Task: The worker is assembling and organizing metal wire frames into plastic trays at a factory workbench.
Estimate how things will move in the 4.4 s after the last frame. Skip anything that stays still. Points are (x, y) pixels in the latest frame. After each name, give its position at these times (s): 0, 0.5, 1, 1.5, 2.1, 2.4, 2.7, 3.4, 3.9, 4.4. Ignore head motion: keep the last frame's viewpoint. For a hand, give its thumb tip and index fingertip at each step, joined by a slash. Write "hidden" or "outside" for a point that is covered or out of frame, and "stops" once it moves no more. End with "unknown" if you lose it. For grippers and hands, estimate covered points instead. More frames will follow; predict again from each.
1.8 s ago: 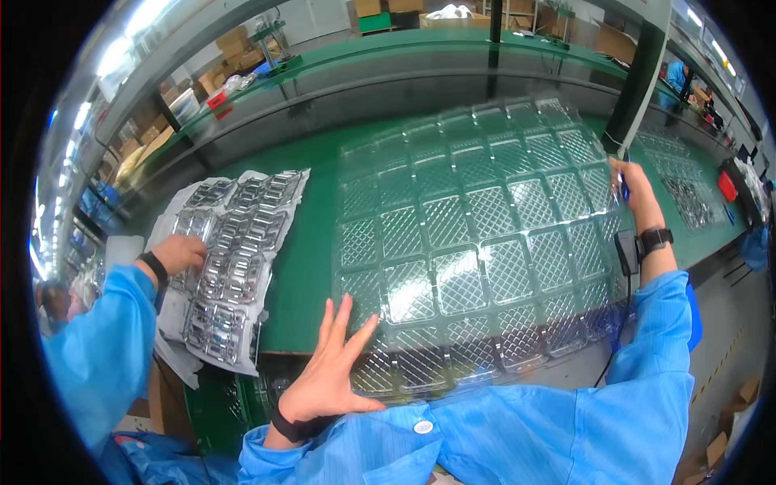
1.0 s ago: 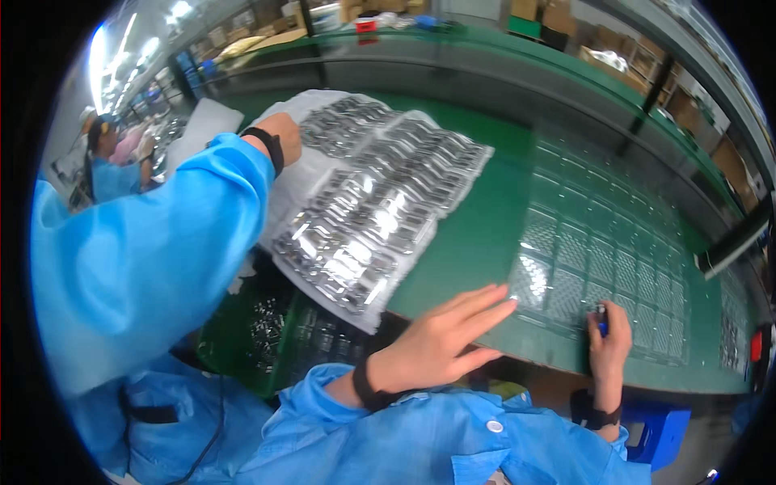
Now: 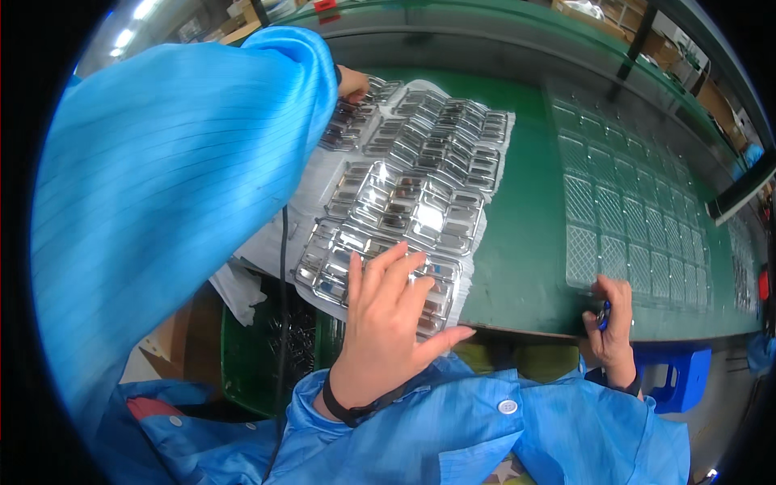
blue-handled cutters: (604, 315) (614, 310) (655, 322) (674, 267) (659, 224) (664, 222) (665, 214) (637, 237) stops
chrome frame with small parts: (418, 291) (427, 295) (422, 284) (677, 270) (654, 254) (652, 239) (649, 230) (668, 236) (667, 239) (651, 236)
left hand: (449, 328)/(428, 284) (433, 338)/(423, 313) (389, 242)/(394, 229) (644, 237)/(641, 234) (614, 208)/(616, 211) (609, 207)/(610, 211) (604, 205)/(606, 210) (621, 210)/(623, 215) (621, 213)/(622, 221) (606, 212)/(609, 215)
right hand: (585, 312)/(601, 276) (595, 305)/(613, 272) (636, 322)/(653, 282) (658, 279)/(665, 237) (648, 238)/(645, 240) (650, 234)/(648, 235) (654, 219)/(652, 212) (629, 245)/(630, 216) (628, 247)/(628, 216) (633, 240)/(637, 220)

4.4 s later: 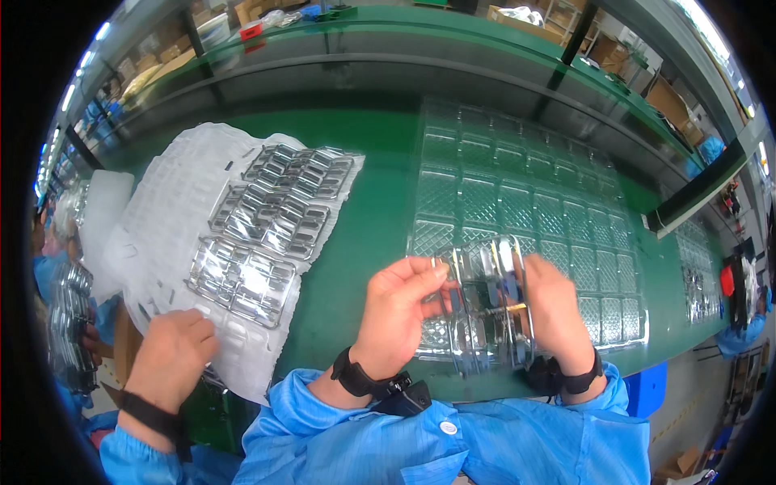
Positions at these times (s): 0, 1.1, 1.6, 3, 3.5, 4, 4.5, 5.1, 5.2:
blue-handled cutters: (509, 289) (495, 302) (496, 303) (497, 299) (489, 302) (491, 303) (494, 305) (497, 311) (504, 317)
chrome frame with small parts: (485, 309) (492, 286) (494, 290) (476, 255) (484, 257) (485, 256) (486, 258) (476, 260) (466, 255)
left hand: (440, 271)/(446, 274) (441, 276)/(450, 283) (446, 282)/(455, 286) (436, 278)/(442, 288) (446, 283)/(452, 292) (446, 283)/(453, 290) (450, 284)/(454, 293) (442, 283)/(452, 279) (438, 279)/(448, 277)
right hand: (506, 289)/(514, 264) (485, 311)/(483, 284) (487, 311)/(485, 289) (488, 304)/(488, 275) (480, 311)/(477, 279) (479, 311)/(480, 277) (480, 309)/(482, 274) (483, 318)/(480, 278) (486, 323)/(479, 283)

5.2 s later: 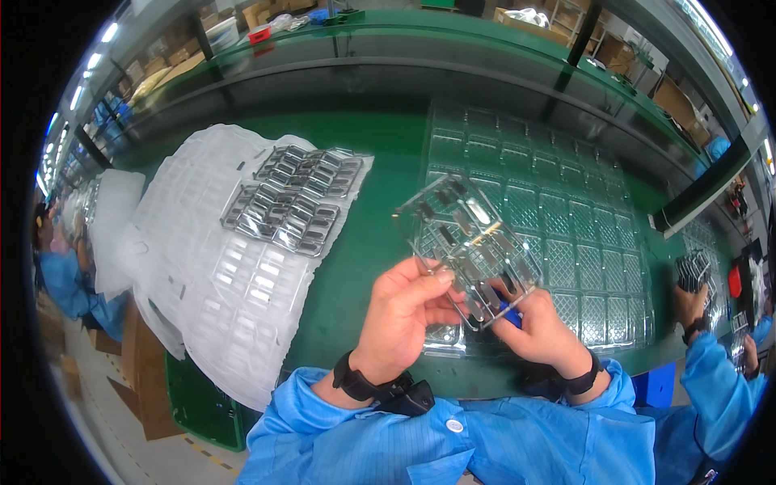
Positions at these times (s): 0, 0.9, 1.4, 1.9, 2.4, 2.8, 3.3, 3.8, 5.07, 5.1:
blue-handled cutters: (509, 314) (499, 311) (497, 313) (503, 309) (519, 273) (540, 260) (494, 314) (496, 318) (519, 277) (522, 276)
chrome frame with small parts: (470, 251) (480, 255) (483, 263) (482, 262) (467, 268) (475, 253) (477, 244) (478, 242) (471, 254) (473, 253)
left hand: (443, 274)/(453, 273) (453, 277)/(463, 280) (453, 279)/(463, 285) (451, 282)/(461, 284) (443, 269)/(439, 261) (444, 285)/(453, 289) (438, 277)/(450, 282) (441, 280)/(451, 281) (438, 294)/(445, 274) (442, 293)/(449, 273)
right hand: (491, 319)/(484, 280) (483, 322)/(484, 277) (487, 319)/(484, 274) (499, 316)/(491, 283) (502, 285)/(495, 273) (525, 265)/(516, 260) (482, 319)/(481, 284) (481, 324)/(480, 285) (503, 290)/(499, 275) (503, 290)/(499, 274)

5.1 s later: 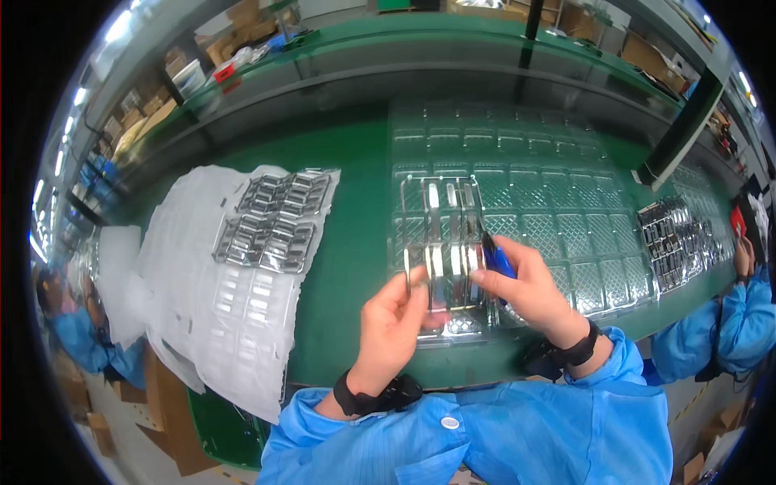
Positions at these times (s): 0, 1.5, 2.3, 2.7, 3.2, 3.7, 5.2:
blue-handled cutters: (496, 257) (492, 294) (491, 275) (491, 286) (482, 311) (483, 311) (483, 301)
chrome frame with small parts: (443, 244) (454, 322) (447, 310) (438, 305) (438, 308) (439, 310) (413, 269)
left hand: (418, 287)/(425, 267) (439, 277)/(443, 273) (431, 271)/(426, 257) (424, 278)/(426, 272) (425, 280)/(427, 279) (425, 280)/(431, 282) (416, 278)/(422, 274)
right hand: (477, 274)/(474, 259) (473, 306)/(466, 269) (468, 305)/(464, 291) (478, 291)/(476, 267) (470, 320)/(457, 286) (470, 320)/(456, 282) (470, 306)/(463, 276)

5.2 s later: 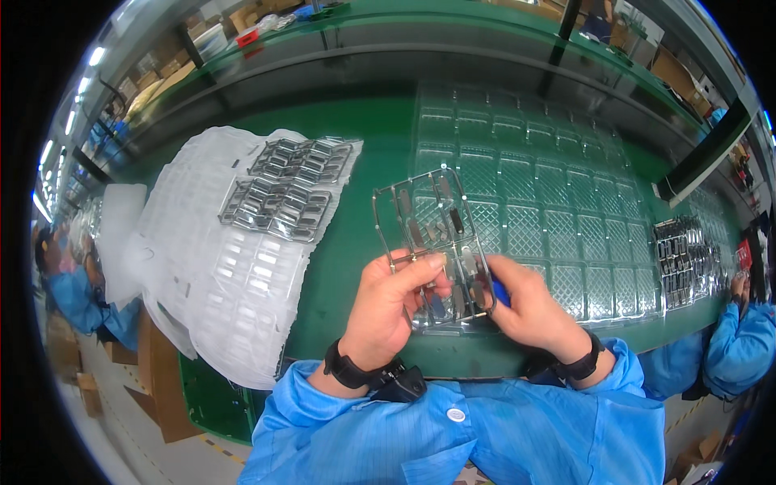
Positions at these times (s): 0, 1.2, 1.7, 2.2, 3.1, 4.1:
blue-handled cutters: (498, 291) (491, 279) (488, 295) (487, 305) (523, 264) (535, 279)
chrome frame with small parts: (433, 249) (427, 260) (420, 235) (427, 239) (427, 254) (443, 276)
left hand: (435, 259)/(440, 256) (433, 263)/(435, 260) (430, 264)/(433, 261) (435, 267)/(438, 262) (441, 293)/(433, 267) (380, 223)/(409, 231)
right hand: (484, 295)/(480, 263) (471, 295)/(467, 282) (474, 302)/(474, 271) (470, 312)/(468, 281) (509, 272)/(509, 247) (513, 277)/(521, 270)

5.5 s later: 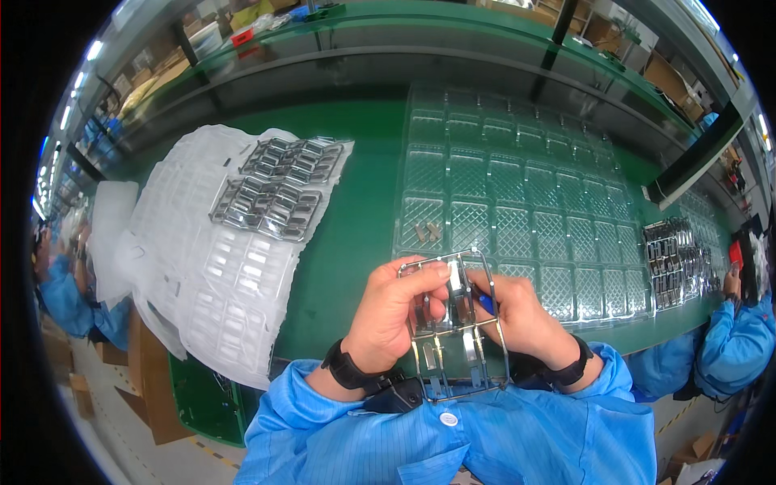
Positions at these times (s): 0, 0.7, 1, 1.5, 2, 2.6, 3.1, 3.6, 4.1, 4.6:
blue-handled cutters: (484, 299) (480, 300) (479, 300) (504, 284) (498, 282) (478, 306) (475, 307) (502, 288) (510, 270) (479, 307)
chrome frame with small parts: (455, 327) (453, 327) (453, 327) (433, 319) (436, 292) (443, 301) (443, 305) (420, 304) (445, 282) (425, 268)
left hand: (443, 267)/(446, 270) (438, 267)/(441, 272) (439, 268)/(441, 273) (417, 264)/(415, 259) (428, 261)/(434, 267) (434, 268)/(440, 273) (433, 272)/(440, 279) (422, 275)/(414, 261) (449, 287)/(454, 282) (430, 274)/(436, 266)
right hand: (469, 306)/(463, 279) (465, 302)/(460, 270) (465, 302)/(460, 275) (479, 292)/(478, 284) (480, 281)/(482, 268) (463, 313)/(460, 283) (463, 310)/(458, 272) (487, 293)/(492, 278) (480, 278)/(472, 268) (464, 311)/(457, 284)

